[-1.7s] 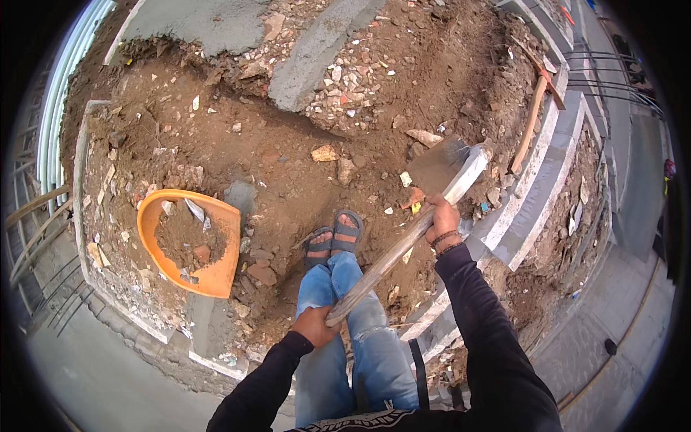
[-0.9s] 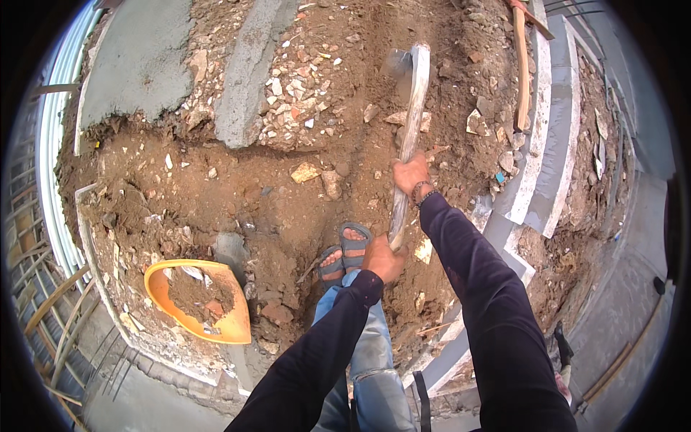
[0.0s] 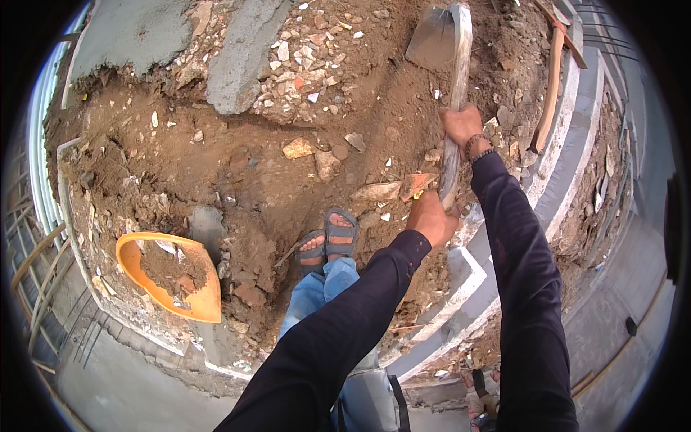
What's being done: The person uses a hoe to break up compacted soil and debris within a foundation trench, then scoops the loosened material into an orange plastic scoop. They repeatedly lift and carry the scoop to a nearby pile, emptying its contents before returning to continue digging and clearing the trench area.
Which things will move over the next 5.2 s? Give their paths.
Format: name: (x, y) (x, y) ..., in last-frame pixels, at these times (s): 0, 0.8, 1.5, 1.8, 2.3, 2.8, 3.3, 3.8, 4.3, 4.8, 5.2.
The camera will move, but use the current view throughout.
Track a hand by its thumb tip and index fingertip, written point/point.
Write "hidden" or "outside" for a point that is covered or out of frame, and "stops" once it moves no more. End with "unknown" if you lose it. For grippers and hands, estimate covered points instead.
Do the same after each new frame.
wooden-handled hoe: (457, 103) (436, 127) (392, 235) (366, 246) (385, 244) (378, 331) (193, 348) (389, 308) (408, 232) (362, 228) (377, 218)
left hand: (456, 208)/(441, 205) (409, 249)/(401, 239) (377, 334)/(367, 321) (378, 338)/(367, 331) (409, 342)/(393, 335) outside/(310, 431) (158, 430)/(155, 431) (285, 331)/(288, 316) (287, 221)/(299, 212) (200, 232)/(205, 223) (257, 213)/(269, 204)
right hand: (443, 111)/(452, 117) (413, 153)/(431, 151) (378, 250)/(388, 250) (362, 250)/(372, 250) (386, 239)/(381, 240) (420, 221)/(425, 223) (173, 361)/(174, 360) (430, 285)/(430, 287) (435, 224)/(433, 225) (380, 218)/(377, 219) (420, 211)/(418, 213)

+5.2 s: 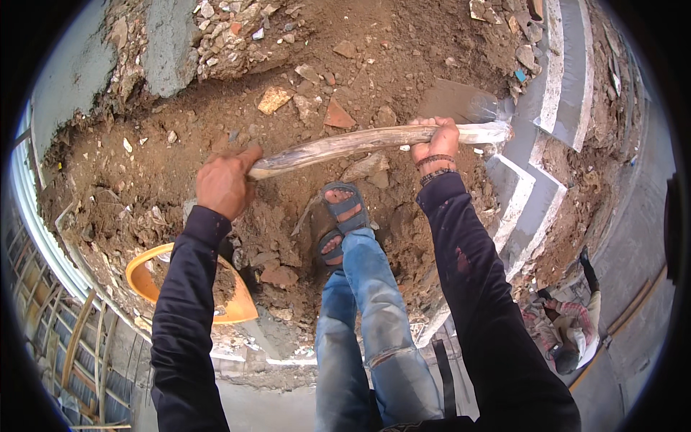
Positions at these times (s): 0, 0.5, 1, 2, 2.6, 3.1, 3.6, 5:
wooden-handled hoe: (389, 136) (387, 160) (366, 157) (358, 138) (415, 130) (386, 210) (404, 225) (367, 231)
left hand: (243, 177)/(252, 161) (224, 198)/(230, 185) (204, 217)/(208, 199) (260, 267)/(251, 253) (404, 268)/(385, 255) (413, 334)/(396, 324) (439, 354)/(419, 338) (327, 338)/(320, 329)
right hand: (438, 118)/(436, 121) (426, 143)/(423, 147) (399, 134)/(396, 139) (374, 99)/(373, 102) (407, 100)/(413, 110) (375, 197)/(392, 194) (395, 169)/(391, 173) (373, 180)/(374, 179)

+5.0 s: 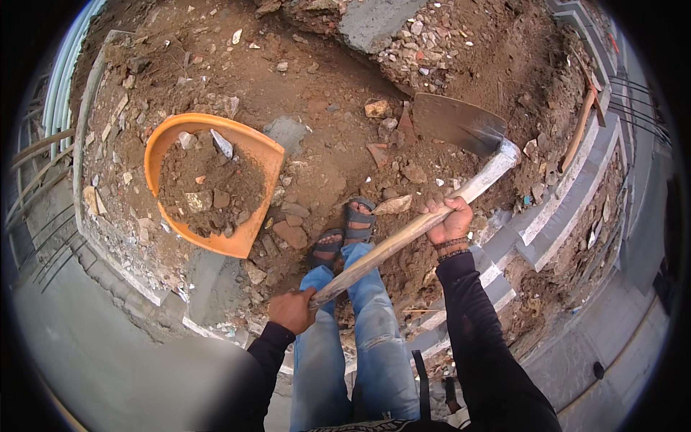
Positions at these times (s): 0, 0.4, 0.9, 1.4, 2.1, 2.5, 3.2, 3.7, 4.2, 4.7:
wooden-handled hoe: (423, 225) (380, 176) (402, 226) (377, 201) (382, 174) (396, 244) (403, 235) (425, 196) (426, 213) (402, 232)
left hand: (314, 308)/(310, 297) (305, 264)/(302, 250) (321, 299)/(321, 288) (312, 298)/(308, 289) (328, 264)/(324, 254) (306, 306)/(304, 298) (316, 308)/(315, 299) (347, 270)/(343, 260) (325, 277)/(325, 265) (313, 310)/(309, 299)
right hand: (450, 195)/(448, 196) (398, 155)/(398, 152) (416, 204)/(417, 206) (385, 179)/(385, 183) (395, 155)/(396, 156) (408, 223)/(408, 226) (415, 218)/(415, 220) (437, 177)/(436, 180) (443, 198)/(443, 199) (411, 217)/(410, 218)

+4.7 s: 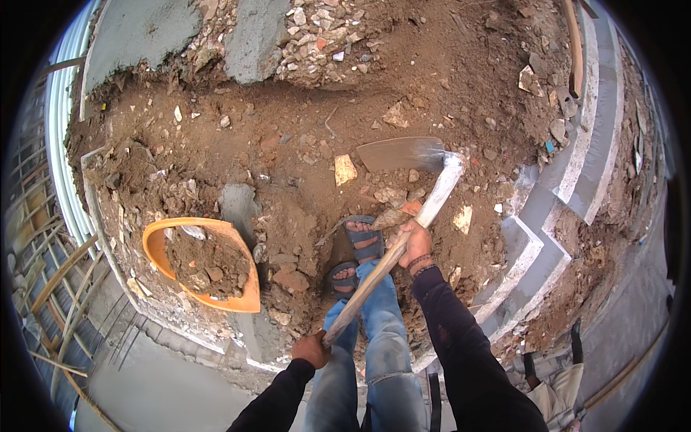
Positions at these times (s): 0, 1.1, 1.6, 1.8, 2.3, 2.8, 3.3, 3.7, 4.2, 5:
wooden-handled hoe: (402, 243) (442, 172) (424, 249) (470, 236) (505, 228) (500, 236) (504, 232) (512, 232) (513, 248) (516, 252)
large pale rough rock: (396, 114) (396, 114) (396, 114) (396, 114) (396, 114) (411, 114) (322, 228) (177, 271) hidden hidden
left hand: (330, 345)/(327, 334) (373, 279)/(369, 268) (359, 350)/(352, 342) (388, 328)/(373, 317) (398, 135)/(384, 114) (405, 130)/(402, 109) (329, 250)/(291, 233) (216, 288)/(204, 281) (397, 218)/(414, 197) (403, 201)/(426, 184)
right hand: (406, 223)/(406, 224) (458, 133)/(459, 135) (436, 215)/(440, 214) (486, 201)/(492, 201) (505, 197)/(506, 197) (502, 194)/(506, 195) (506, 190)/(504, 195) (507, 182)/(507, 186) (506, 179)/(506, 182) (508, 186)/(509, 187)

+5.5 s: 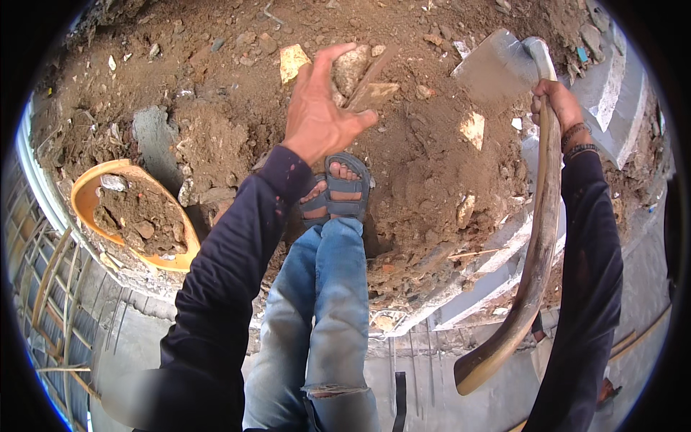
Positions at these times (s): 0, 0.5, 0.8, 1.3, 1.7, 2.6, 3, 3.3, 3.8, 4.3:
wooden-handled hoe: (547, 184) (549, 150) (553, 170) (550, 176) (534, 174) (549, 162) (547, 168) (547, 166) (541, 155) (549, 147)
handful of stones and terracotta shards: (358, 78) (103, 246) (110, 226) stops
yellowish tile fragment: (293, 63) (293, 63) (293, 63) (293, 63) (293, 63) (297, 52) (267, 74) (236, 102) (183, 163) (84, 202)
left hand: (363, 115)/(349, 52) (112, 253)/(82, 258) (134, 242)/(108, 242) (357, 120)/(369, 93) (354, 139)/(369, 122) (311, 60)/(286, 52) (318, 68)/(290, 57) (301, 65)/(277, 62) (191, 179)/(174, 157) (106, 218)/(78, 224)

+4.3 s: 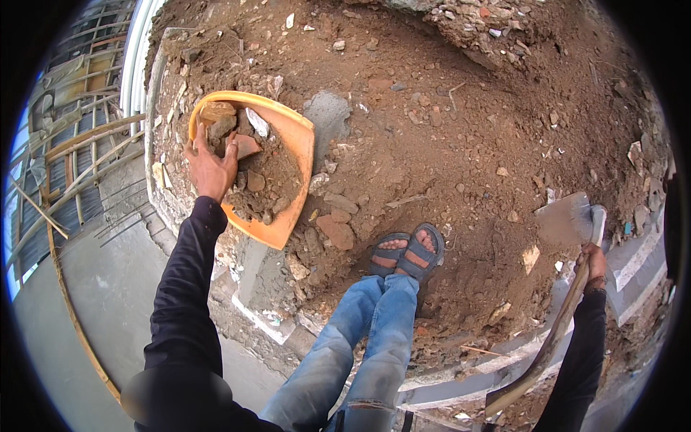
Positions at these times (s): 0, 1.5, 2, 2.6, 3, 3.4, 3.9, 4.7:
wooden-handled hoe: (575, 292) (478, 258) (466, 276) (489, 293) (302, 336) (195, 250) (458, 295) (470, 247)
left hand: (232, 145)/(200, 126) (422, 374)/(406, 356) (410, 392)/(397, 378) outside/(402, 418) (192, 430)/(194, 402) (147, 311)/(143, 308) (349, 375)/(346, 357) (405, 359)/(398, 342)
right hand: (588, 246)/(585, 244) (484, 222)/(486, 229) (470, 236)/(472, 240) (512, 230)/(512, 232) (438, 202)/(448, 205) (196, 230)/(202, 226) (505, 239)/(506, 237) (455, 238)/(479, 240)

